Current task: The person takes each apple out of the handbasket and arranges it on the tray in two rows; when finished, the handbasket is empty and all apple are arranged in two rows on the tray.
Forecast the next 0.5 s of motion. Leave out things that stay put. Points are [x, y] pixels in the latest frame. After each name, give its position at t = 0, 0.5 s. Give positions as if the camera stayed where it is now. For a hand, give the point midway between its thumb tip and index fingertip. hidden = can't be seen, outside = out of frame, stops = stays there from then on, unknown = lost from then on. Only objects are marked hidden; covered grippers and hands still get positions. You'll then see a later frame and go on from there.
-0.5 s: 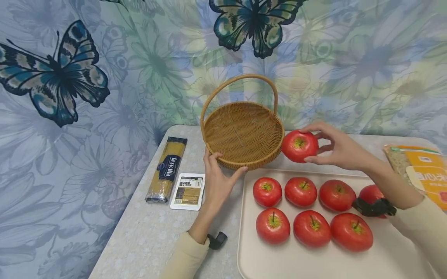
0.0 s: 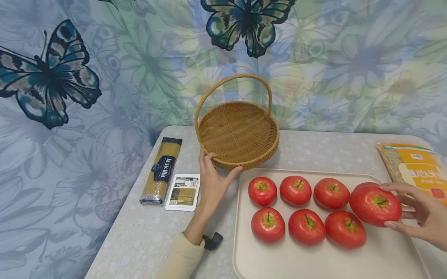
red apple: [376, 205] [390, 235]
right hand: [372, 203] [387, 228]

